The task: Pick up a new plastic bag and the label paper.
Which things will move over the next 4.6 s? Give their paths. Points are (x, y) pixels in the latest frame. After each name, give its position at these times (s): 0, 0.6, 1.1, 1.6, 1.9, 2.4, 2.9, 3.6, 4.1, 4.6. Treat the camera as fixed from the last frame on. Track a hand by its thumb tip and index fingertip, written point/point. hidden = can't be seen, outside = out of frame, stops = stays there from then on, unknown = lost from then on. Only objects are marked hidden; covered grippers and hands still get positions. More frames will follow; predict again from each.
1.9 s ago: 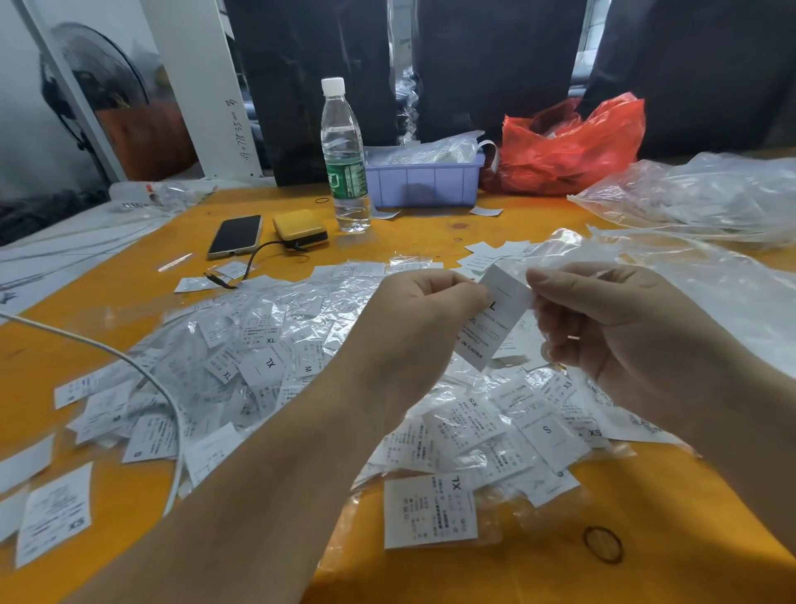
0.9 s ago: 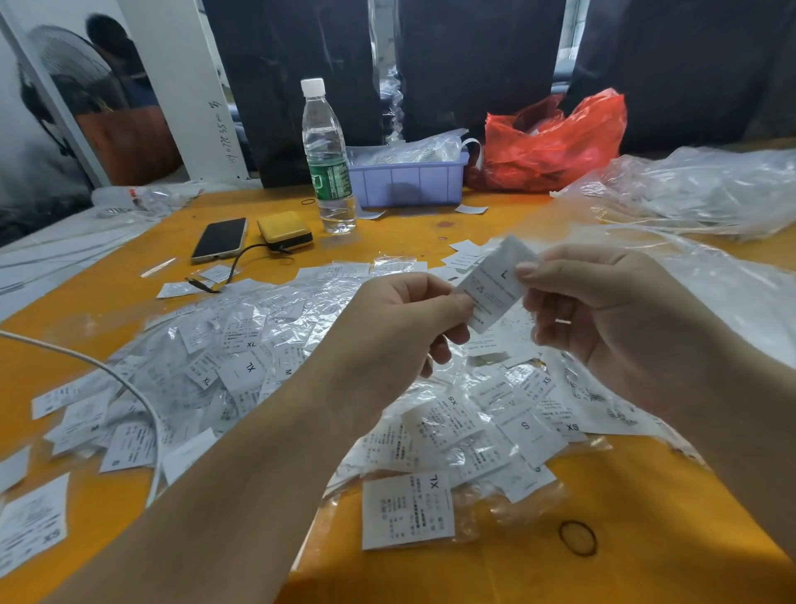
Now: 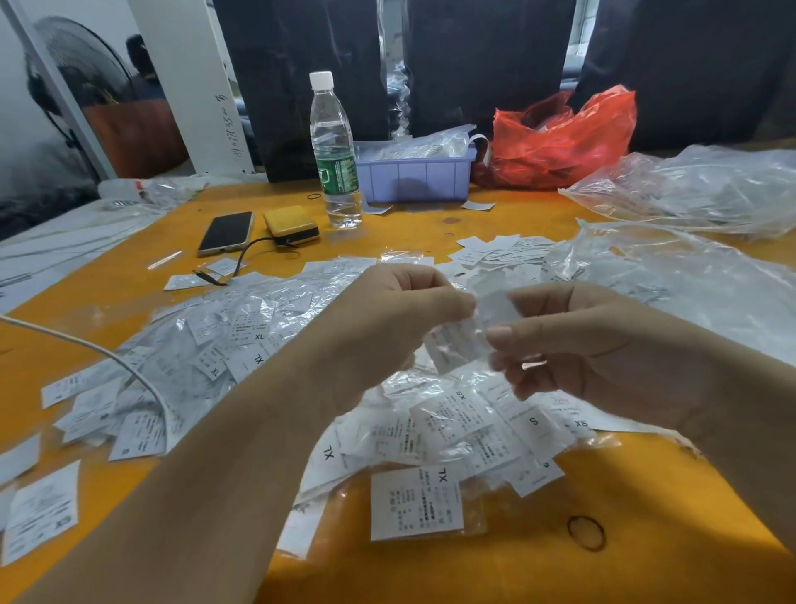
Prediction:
small clear plastic bag: hidden hidden hidden (595, 248) (506, 313) (473, 309) (456, 300) (471, 314) (462, 296) (473, 314)
white size XL label: hidden hidden hidden hidden hidden hidden hidden (503, 314) (495, 313) (495, 380)
left hand: (472, 306)/(465, 327) (432, 332)/(416, 332) (442, 312)/(428, 315) (461, 309)/(447, 303) (546, 339)/(524, 349) (468, 300)/(485, 321) (461, 307)/(427, 239) (445, 305)/(480, 322) (479, 299)/(478, 280) (503, 319)/(505, 298)
right hand: (486, 357)/(468, 349) (604, 290)/(583, 302) (623, 343)/(603, 325) (587, 261)/(556, 235) (516, 326)/(495, 287) (504, 359)/(490, 354) (520, 322)/(488, 314) (535, 288)/(527, 262) (527, 309)/(511, 286) (503, 393)/(467, 360)

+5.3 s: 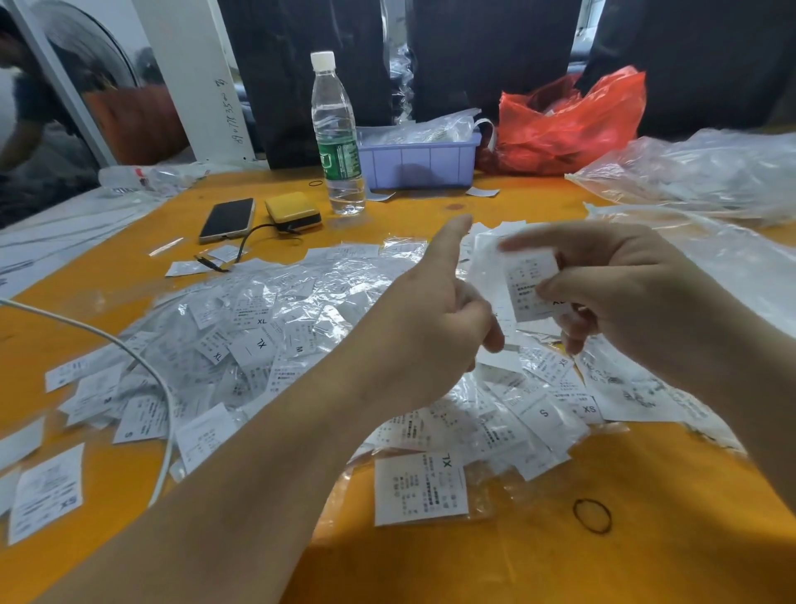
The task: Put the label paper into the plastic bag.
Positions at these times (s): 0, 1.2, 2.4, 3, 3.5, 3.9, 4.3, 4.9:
small clear plastic bag: (485, 276) (497, 283) (499, 289) (496, 303) (492, 304) (487, 297) (494, 271) (493, 310)
white size XL label: (535, 288) (524, 323) (526, 294) (534, 261) (538, 257) (492, 323) (510, 292) (523, 319)
left hand: (483, 306)/(485, 202) (485, 260)/(496, 267) (498, 258)/(475, 265) (516, 299)/(496, 288) (507, 266)/(502, 280) (496, 255)/(490, 270) (482, 251)/(482, 267) (497, 286)/(500, 288)
right hand: (538, 290)/(494, 261) (501, 305)/(500, 322) (513, 294)/(500, 289) (529, 279)/(514, 232) (531, 278)/(515, 234) (490, 317)/(471, 331) (514, 287)/(509, 301) (509, 310)/(501, 326)

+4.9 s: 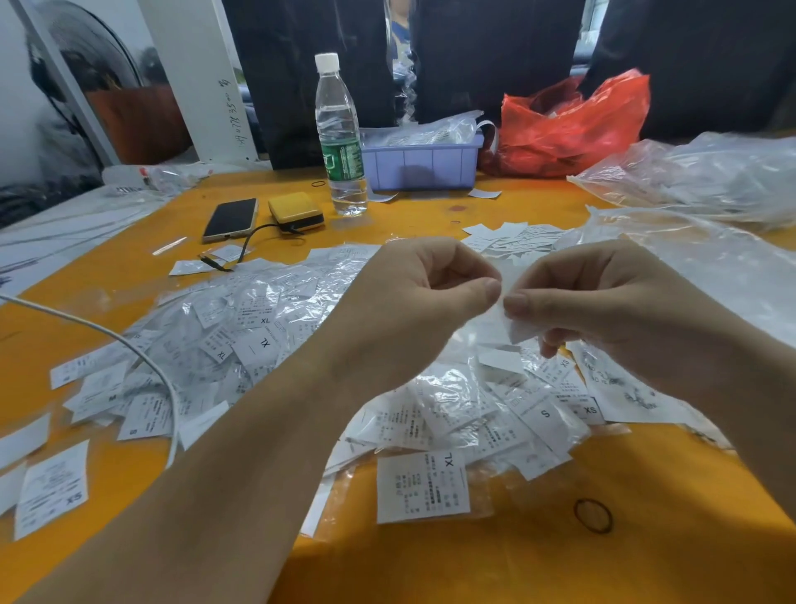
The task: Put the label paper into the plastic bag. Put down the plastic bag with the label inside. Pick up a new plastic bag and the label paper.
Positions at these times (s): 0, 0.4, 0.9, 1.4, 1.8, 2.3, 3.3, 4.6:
small clear plastic bag: (495, 311) (499, 303) (503, 307) (504, 308) (499, 306) (501, 308) (453, 337) hidden
white size XL label: (525, 320) (548, 237) (533, 248) (536, 236) (522, 248) (517, 258) (453, 334) hidden
left hand: (500, 287)/(502, 289) (495, 279)/(486, 296) (497, 285)/(500, 297) (490, 286)/(496, 298) (499, 279)/(499, 298) (496, 278)/(499, 299) (472, 300)/(471, 315) (490, 290)/(489, 325)
right hand: (511, 311)/(504, 327) (547, 266)/(535, 242) (534, 278)/(524, 239) (533, 267)/(528, 231) (526, 283)/(509, 250) (536, 259)/(540, 214) (520, 293)/(502, 293) (486, 331)/(477, 334)

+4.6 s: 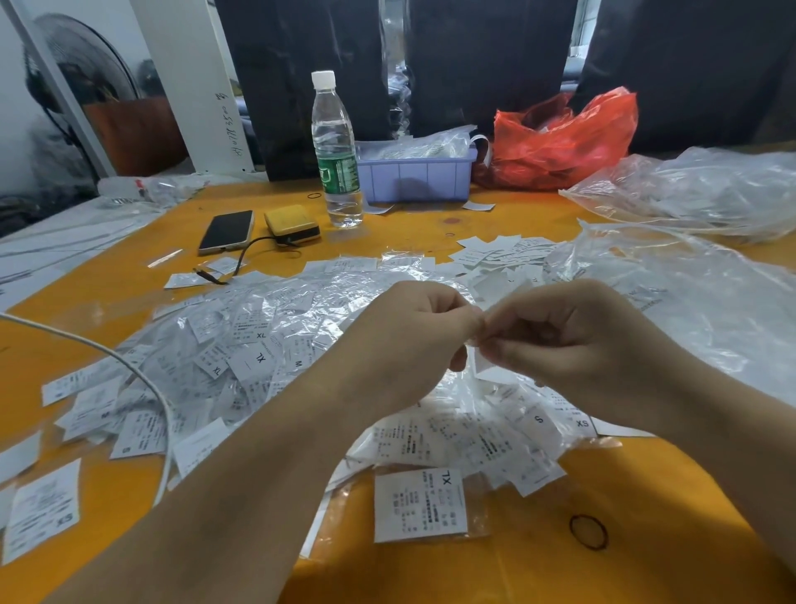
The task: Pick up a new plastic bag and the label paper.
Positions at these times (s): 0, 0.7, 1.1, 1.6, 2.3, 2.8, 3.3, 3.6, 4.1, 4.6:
white size S label: (474, 342) (470, 316) (491, 330) (518, 340) (511, 341) (489, 330) (495, 328) (484, 325) (472, 335) (471, 315)
small clear plastic bag: hidden hidden hidden hidden hidden (501, 282) (516, 315) (498, 306) (488, 321) (495, 307)
left hand: (484, 306)/(483, 340) (466, 306)/(470, 321) (480, 304)/(489, 336) (511, 318)/(524, 337) (507, 315)/(519, 334) (470, 310)/(505, 328) (524, 289)/(506, 323) (491, 304)/(492, 325) (483, 298)/(475, 319) (488, 286)/(481, 308)
right hand: (481, 347)/(472, 349) (509, 343)/(491, 337) (558, 307)/(542, 312) (646, 325)/(597, 312) (624, 316)/(581, 284) (505, 308)/(509, 255) (524, 338)/(499, 260) (516, 331)/(492, 274) (493, 323)/(477, 316) (496, 319)/(496, 332)

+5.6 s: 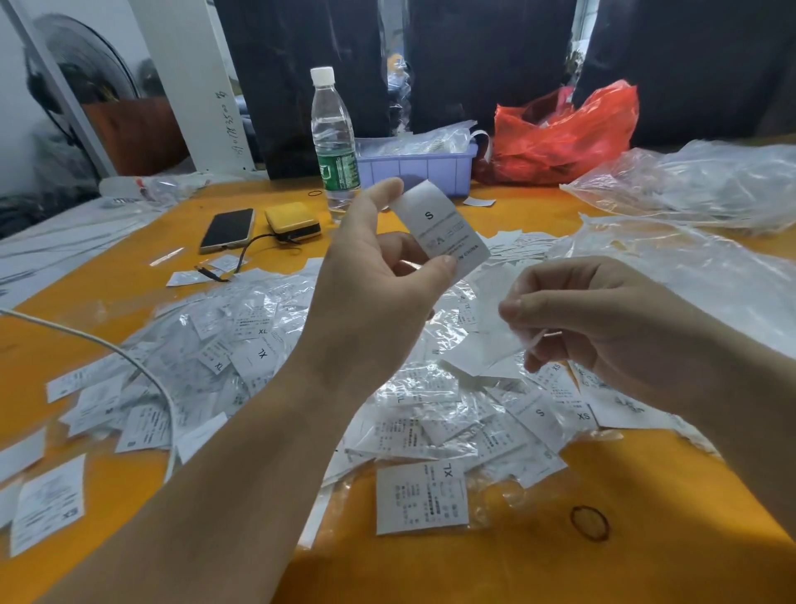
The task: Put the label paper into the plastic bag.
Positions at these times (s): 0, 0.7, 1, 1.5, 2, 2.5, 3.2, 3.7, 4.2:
white size S label: (440, 230) (440, 266) (456, 293) (455, 278) (461, 284) (479, 303) (473, 294) (477, 341) (484, 307)
small clear plastic bag: (514, 318) (537, 322) (499, 300) (503, 290) (497, 299) (508, 303) (497, 308) (486, 342) (494, 308)
left hand: (451, 255)/(407, 177) (449, 263)/(455, 293) (454, 292)/(461, 253) (480, 270)/(478, 295) (488, 278)/(485, 297) (489, 290)/(493, 300) (500, 301)/(496, 314) (515, 339)/(503, 356) (488, 312)/(481, 316)
right hand: (489, 339)/(520, 339) (520, 337)/(525, 322) (513, 312)/(502, 314) (506, 300)/(523, 324) (504, 317)/(492, 327) (506, 290)/(510, 305) (502, 314)/(492, 324) (494, 339)/(487, 341) (510, 304)/(511, 316)

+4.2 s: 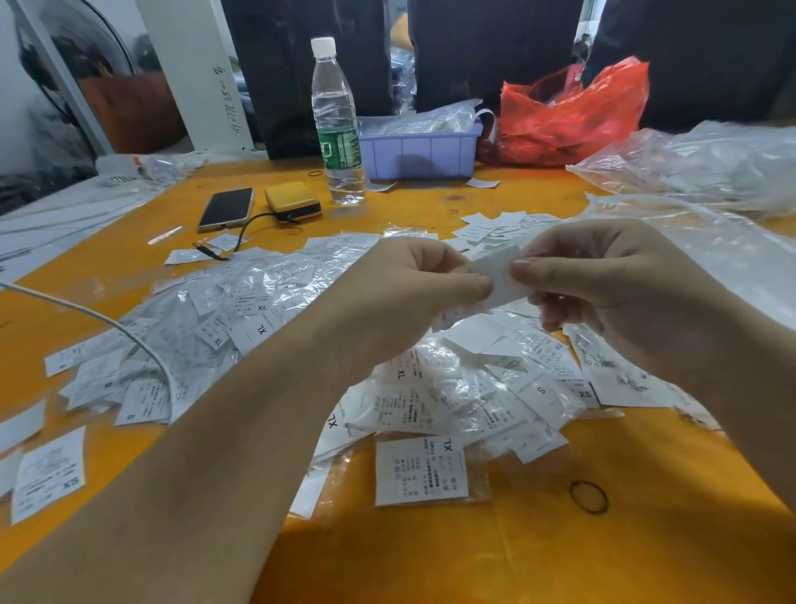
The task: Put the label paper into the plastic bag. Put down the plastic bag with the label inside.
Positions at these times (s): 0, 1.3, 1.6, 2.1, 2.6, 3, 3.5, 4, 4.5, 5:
white size S label: (488, 283) (524, 279) (522, 295) (497, 322) (485, 323) hidden hidden hidden hidden hidden
small clear plastic bag: (498, 284) (524, 279) (518, 295) (492, 319) (481, 325) hidden hidden hidden hidden hidden
small clear plastic bag: hidden hidden hidden hidden hidden hidden hidden (516, 259) (503, 271) (501, 271)
left hand: (491, 287)/(484, 293) (484, 260)/(507, 274) (493, 267)/(498, 284) (496, 263)/(473, 294) (478, 338)/(486, 284) (537, 328)/(534, 300) (528, 335)/(528, 313) (549, 277)/(520, 236) (518, 294)/(501, 286) (508, 287)/(503, 256)
right hand: (514, 278)/(514, 292) (529, 268)/(519, 273) (510, 286)/(503, 285) (501, 313)/(495, 299) (612, 294)/(578, 294) (633, 327)/(600, 295) (619, 312)/(585, 289) (523, 283)/(516, 229) (514, 313)/(497, 271) (527, 312)/(501, 287)

